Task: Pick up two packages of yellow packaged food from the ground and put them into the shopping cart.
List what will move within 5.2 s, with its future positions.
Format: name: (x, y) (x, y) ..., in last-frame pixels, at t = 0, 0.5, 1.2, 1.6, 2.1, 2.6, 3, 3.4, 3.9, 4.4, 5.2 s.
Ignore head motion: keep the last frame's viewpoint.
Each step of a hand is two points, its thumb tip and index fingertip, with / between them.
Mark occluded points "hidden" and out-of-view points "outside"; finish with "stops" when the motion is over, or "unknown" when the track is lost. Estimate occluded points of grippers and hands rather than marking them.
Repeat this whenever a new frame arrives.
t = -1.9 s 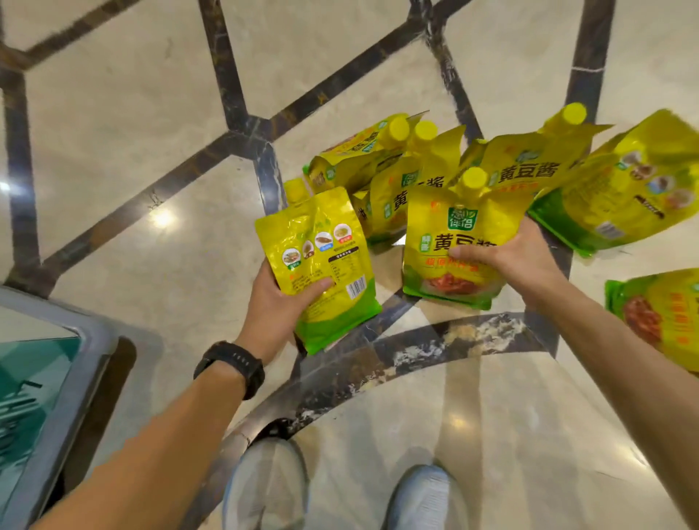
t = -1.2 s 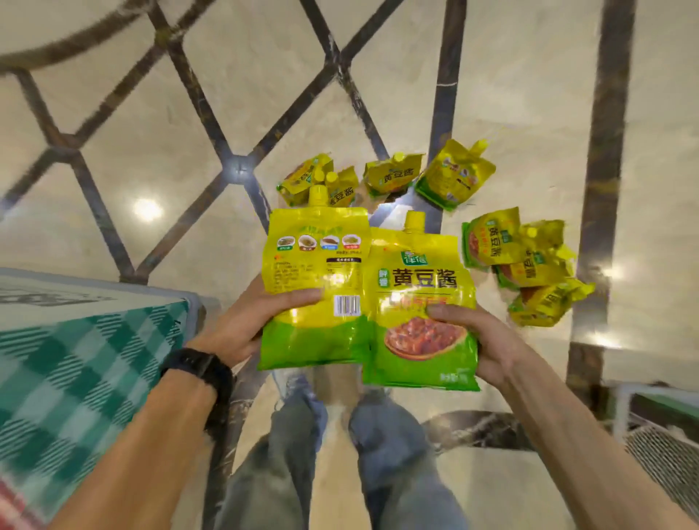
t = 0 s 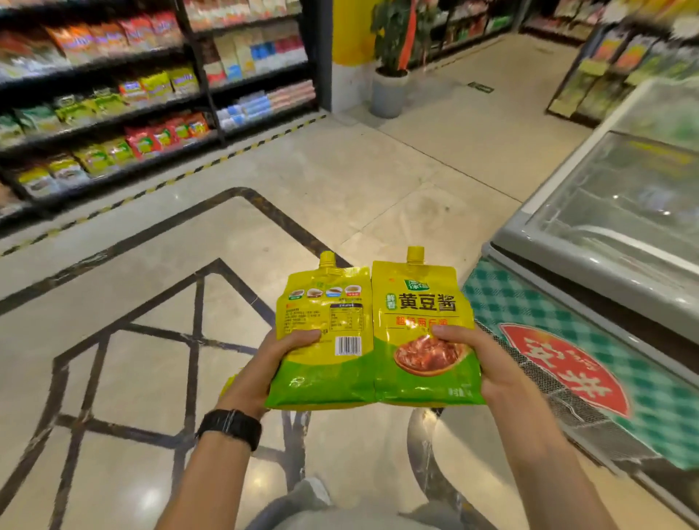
yellow soybean paste pouch: (324, 337) (605, 411) outside outside hidden hidden hidden hidden hidden hidden hidden
yellow soybean paste pouch: (424, 333) outside outside outside hidden hidden hidden hidden hidden hidden hidden
left hand: (323, 337)/(327, 317) (624, 421)/(599, 391) outside outside unknown
right hand: (424, 343)/(416, 318) outside outside unknown

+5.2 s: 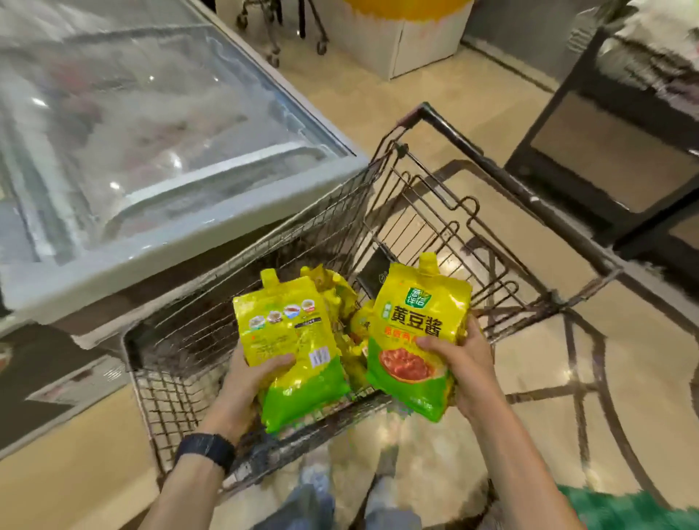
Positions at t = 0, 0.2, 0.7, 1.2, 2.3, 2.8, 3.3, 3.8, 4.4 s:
yellow soybean paste pouch: (289, 350) (274, 321) (305, 305) (308, 313) hidden hidden hidden hidden hidden
yellow soybean paste pouch: (417, 337) (392, 298) (360, 301) (362, 300) hidden hidden hidden hidden hidden
left hand: (299, 360)/(278, 329) (286, 328)/(257, 309) (309, 320)/(298, 308) (314, 338)/(296, 331) unknown
right hand: (413, 347)/(435, 314) (389, 303)/(406, 275) (366, 317)/(368, 303) (365, 302)/(371, 283) unknown

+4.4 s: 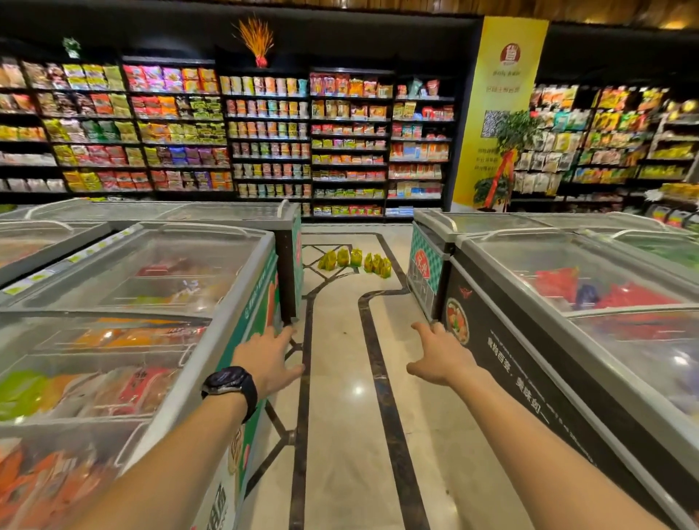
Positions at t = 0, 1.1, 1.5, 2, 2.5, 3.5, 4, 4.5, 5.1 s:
yellow soybean paste pouch: (330, 261) (330, 261) (330, 261) (330, 261) (330, 261) (330, 261) (330, 261) (332, 262) (335, 238)
yellow soybean paste pouch: (343, 258) (343, 258) (343, 258) (343, 258) (343, 258) (343, 258) (343, 258) (342, 260) (347, 237)
left hand: (307, 359)/(294, 320) (320, 233)/(313, 224) (325, 218)/(319, 210) (333, 211)/(328, 206) (333, 205)/(329, 203) (334, 227)/(329, 230) (333, 258)/(329, 256) (334, 262)/(331, 263) (335, 236)/(335, 241)
right hand: (403, 367)/(413, 323) (366, 239)/(372, 228) (363, 218)/(368, 210) (359, 213)/(365, 208) (355, 205)/(359, 201) (348, 219)/(350, 219) (347, 251)/(347, 249) (340, 257)/(340, 257) (348, 231)/(347, 237)

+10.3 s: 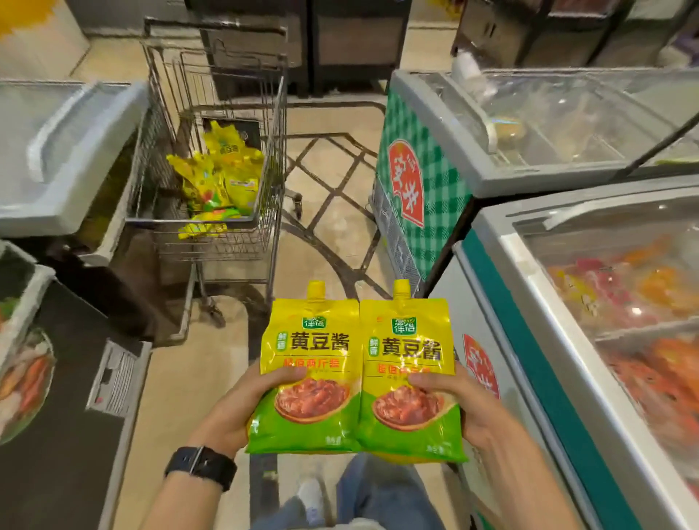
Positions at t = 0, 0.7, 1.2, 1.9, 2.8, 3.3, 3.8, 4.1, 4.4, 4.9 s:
yellow soybean paste pouch: (309, 375) (307, 157) (252, 139) (222, 152) (248, 141) hidden hidden hidden hidden hidden
yellow soybean paste pouch: (407, 378) (358, 155) (292, 91) (223, 135) (241, 113) hidden hidden hidden hidden hidden
left hand: (312, 388)/(319, 360) (305, 161)/(295, 175) (246, 151)/(230, 162) (234, 166)/(221, 174) (237, 148)/(218, 161) (317, 86)/(322, 87) (408, 24)/(434, 9) (429, 19)/(456, 1) (435, 27)/(461, 11) (429, 71)/(459, 59)
right hand: (415, 406)/(397, 361) (362, 127)/(360, 144) (292, 80)/(290, 80) (230, 134)/(220, 130) (223, 108)/(199, 102) (232, 66)/(199, 55) (314, 23)/(302, 5) (343, 20)/(336, 4) (356, 29)/(351, 19) (339, 80)/(330, 79)

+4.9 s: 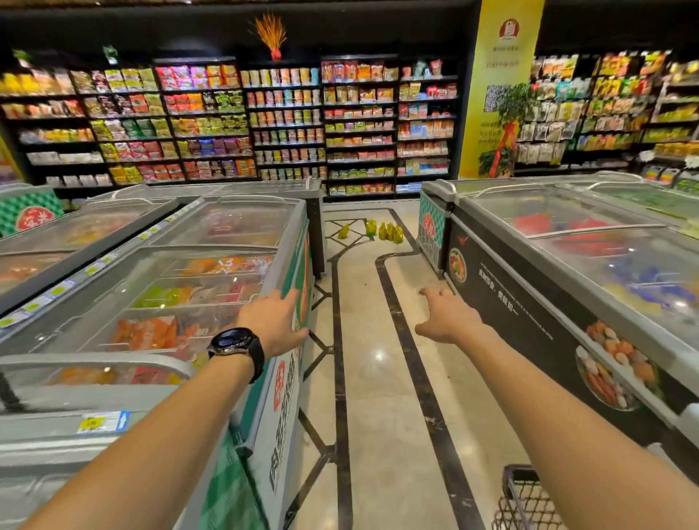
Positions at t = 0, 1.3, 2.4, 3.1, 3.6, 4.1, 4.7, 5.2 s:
left hand: (312, 324)/(298, 288) (350, 208)/(343, 199) (350, 179)/(346, 174) (351, 178)/(348, 176) (352, 181)/(349, 180) (350, 196)/(346, 197) (344, 231)/(341, 230) (348, 226)/(349, 225)
right hand: (414, 329)/(421, 295) (400, 206)/(406, 195) (378, 179)/(383, 174) (373, 176)/(375, 173) (370, 181)/(373, 179) (367, 195)/(371, 195) (371, 223)/(374, 222) (367, 226)/(370, 227)

